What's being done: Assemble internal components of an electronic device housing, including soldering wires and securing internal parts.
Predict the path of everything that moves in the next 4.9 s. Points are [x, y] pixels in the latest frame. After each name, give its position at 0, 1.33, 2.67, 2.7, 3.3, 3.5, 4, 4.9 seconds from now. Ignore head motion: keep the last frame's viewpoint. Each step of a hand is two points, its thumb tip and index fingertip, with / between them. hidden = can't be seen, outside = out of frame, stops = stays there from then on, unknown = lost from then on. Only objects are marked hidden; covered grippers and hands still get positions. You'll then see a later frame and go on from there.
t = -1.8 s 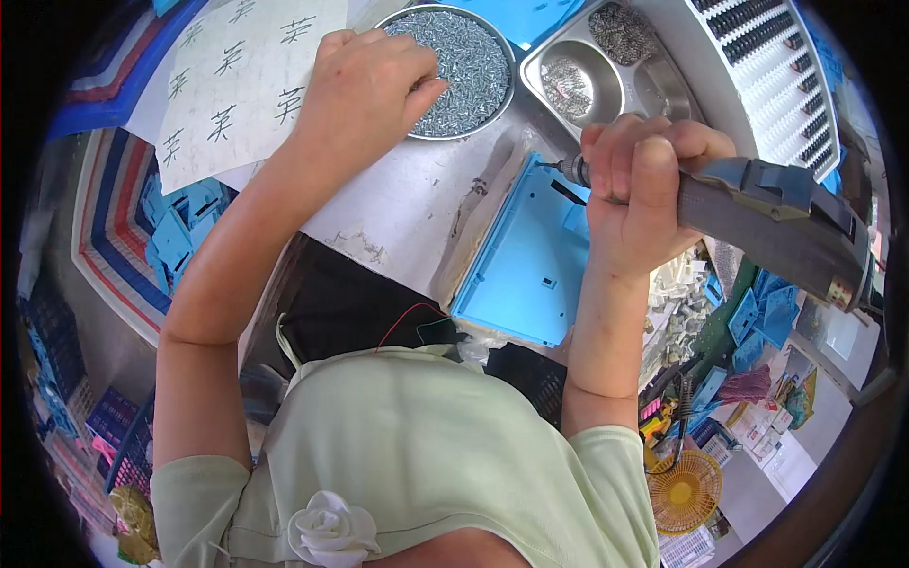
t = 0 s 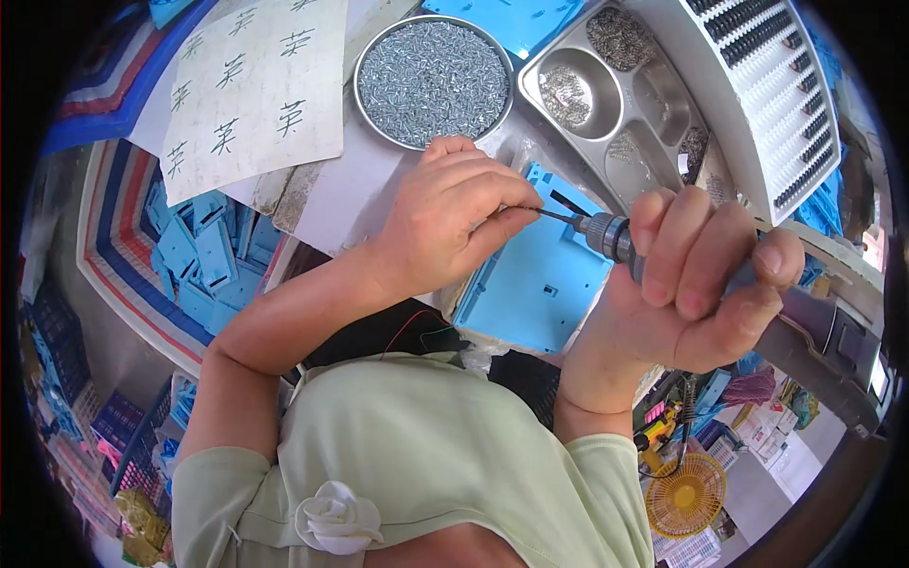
grey electric screwdriver: [739, 301] [732, 220] [658, 398] [653, 391] [634, 379] [631, 390] [615, 440] [590, 442]
left hand: [522, 215]/[525, 207] [518, 276]/[524, 266] [459, 133]/[451, 112] [447, 95]/[436, 79] [452, 147]/[439, 131] [459, 212]/[447, 199] [462, 287]/[465, 280] [443, 248]/[471, 218]
right hand: [776, 317]/[769, 261] [619, 163]/[651, 162] [560, 387]/[611, 325] [542, 371]/[596, 318] [476, 337]/[542, 317] [484, 345]/[549, 327] [540, 428]/[590, 363] [457, 410]/[510, 381]

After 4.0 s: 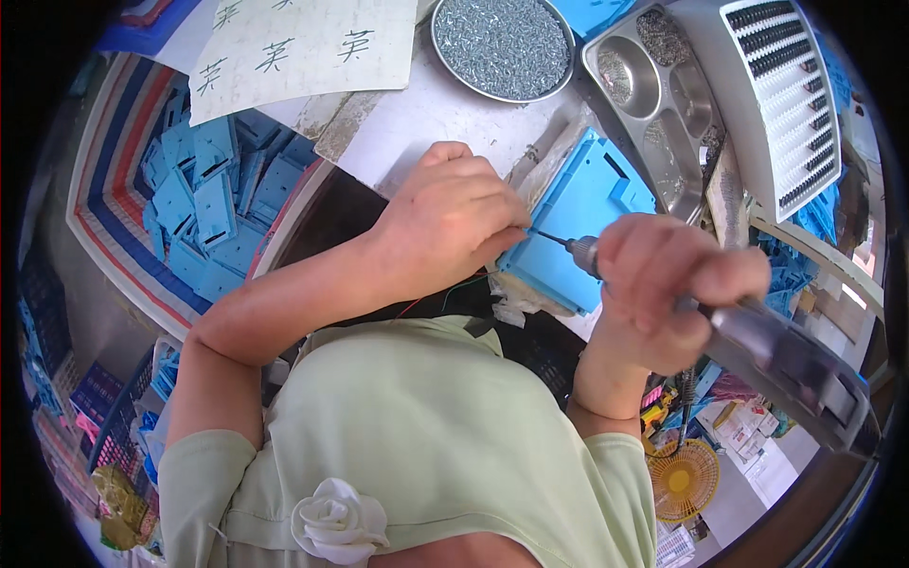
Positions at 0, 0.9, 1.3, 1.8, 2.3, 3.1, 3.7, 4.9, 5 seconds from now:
grey electric screwdriver: [724, 329] [664, 374] [738, 326] [728, 377] [760, 375] [760, 383] [791, 288] [854, 138] [854, 138]
closed blue plastic device housing: [575, 220] [575, 220] [590, 225] [583, 225] [569, 214] [502, 146] hidden hidden hidden
open blue housing with circuit board: hidden hidden outside outside outside outside outside outside [582, 101]
left hand: [509, 233]/[520, 223] [498, 190]/[532, 162] [562, 264]/[599, 244] [558, 259]/[596, 244] [613, 194]/[633, 171] [505, 112]/[517, 67] [208, 120]/[202, 104] [615, 47]/[623, 26] [591, 216]/[612, 204]
right hand: [663, 322]/[691, 268] [531, 341]/[589, 307] [719, 281]/[736, 279] [677, 329]/[704, 321] [761, 360]/[775, 344] [752, 363]/[763, 342] [786, 262]/[794, 251] [710, 160]/[647, 87] [678, 176]/[622, 124]

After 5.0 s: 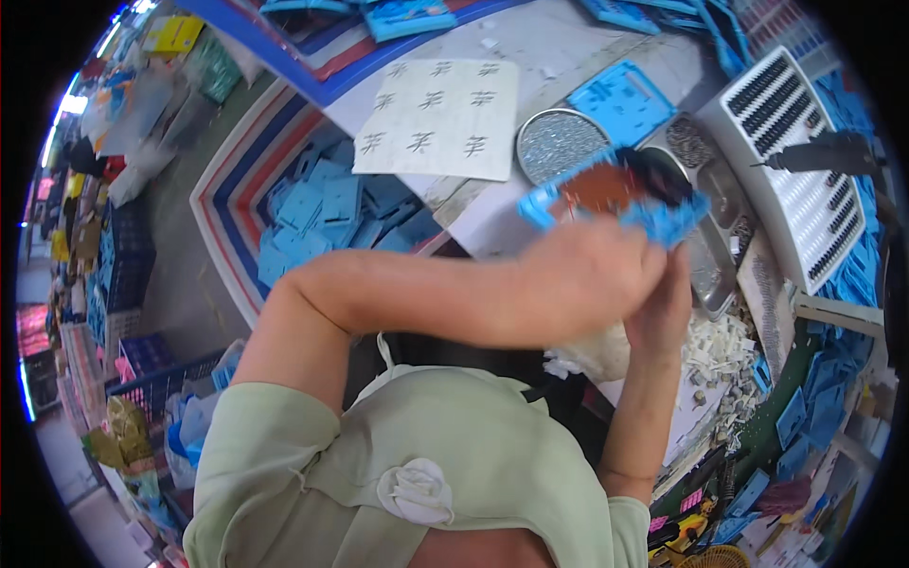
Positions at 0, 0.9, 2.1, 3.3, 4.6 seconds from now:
open blue housing with circuit board: [614, 199] [604, 295] stops
small round black speaker: hidden hidden hidden [859, 222] [609, 339]
left hand: [614, 277]/[626, 266] [553, 343]/[565, 336] [499, 366]/[501, 355] [526, 333]/[543, 325] [527, 330]/[546, 322]
right hand: [685, 247]/[644, 213] [657, 335]/[677, 295] [544, 338]/[564, 316] [862, 237]/[868, 230] [604, 353]/[613, 341]

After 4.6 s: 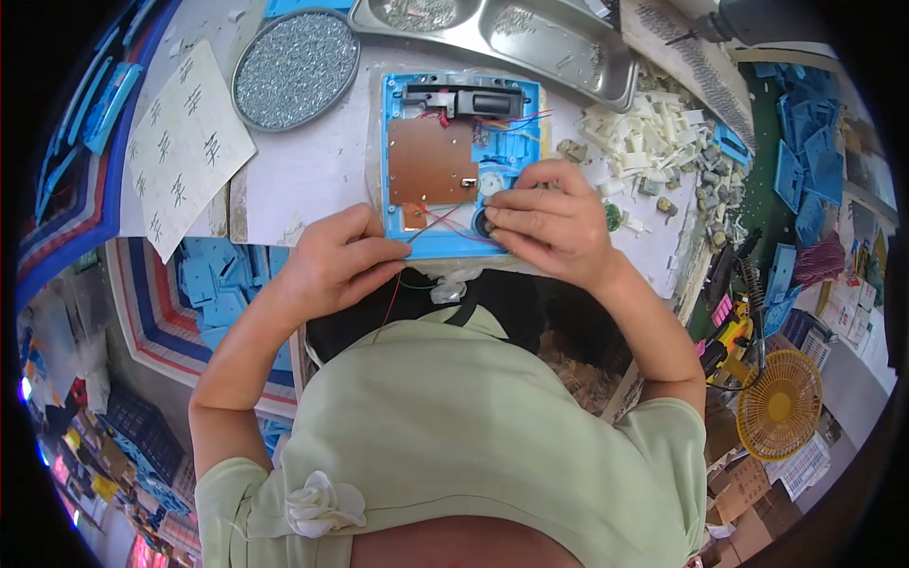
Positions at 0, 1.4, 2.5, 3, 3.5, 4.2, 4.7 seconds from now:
white plastic lever piece: hidden [625, 239] [632, 181] [532, 186] [518, 184] hidden hidden
left hand: [393, 269]/[401, 252] [502, 140]/[497, 127] [520, 178]/[520, 168] [478, 175]/[471, 164] [483, 176]/[475, 171] [560, 196]/[561, 176] [652, 230]/[603, 195]
right hand: [499, 235]/[495, 219] [603, 256]/[627, 223] [634, 201]/[629, 171] [550, 210]/[550, 184] [534, 202]/[536, 184] [638, 219]/[649, 190] [640, 232]/[658, 191]

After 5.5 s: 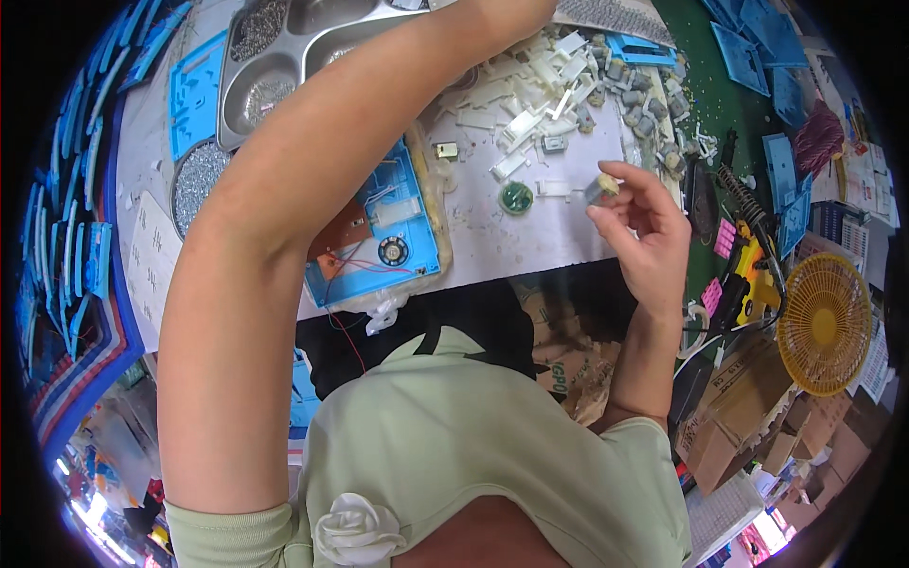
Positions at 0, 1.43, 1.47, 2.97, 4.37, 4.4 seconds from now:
small metal motor: [601, 189] [440, 244] [439, 244] [486, 135] hidden hidden
left hand: outside [422, 279]/[407, 252] [421, 279]/[407, 252] [389, 178]/[388, 157] [320, 182]/[315, 166] [321, 182]/[315, 166]
right hand: [591, 213]/[600, 167] [441, 270]/[420, 218] [440, 269]/[421, 217] [477, 159]/[482, 124] [357, 171]/[339, 160] [347, 171]/[331, 162]

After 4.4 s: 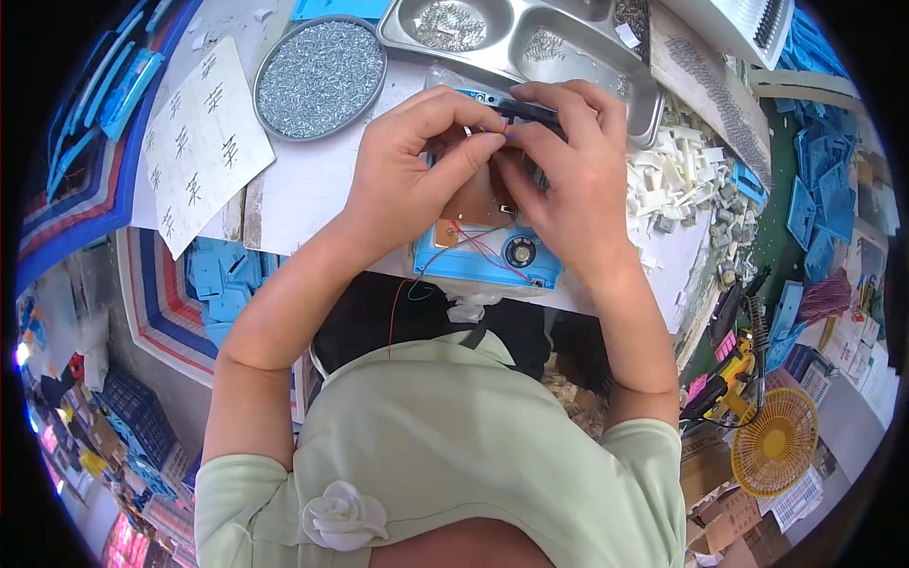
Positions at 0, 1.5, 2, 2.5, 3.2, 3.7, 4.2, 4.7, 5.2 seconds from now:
black-handled soldering iron: [760, 381] [760, 381] [760, 381] [757, 384] [653, 294] [649, 282] [651, 284] stops
left hand: [490, 148]/[494, 129] [534, 168]/[548, 160] [536, 185]/[545, 172] [538, 172]/[547, 162] [528, 177]/[533, 167] stops
right hand: [513, 151]/[511, 135] [566, 185]/[574, 176] [727, 308]/[730, 304] [760, 372]/[754, 360] [614, 293]/[634, 263] [605, 282]/[625, 251] [605, 281]/[629, 253] [603, 276]/[625, 249] [615, 282]/[638, 252]

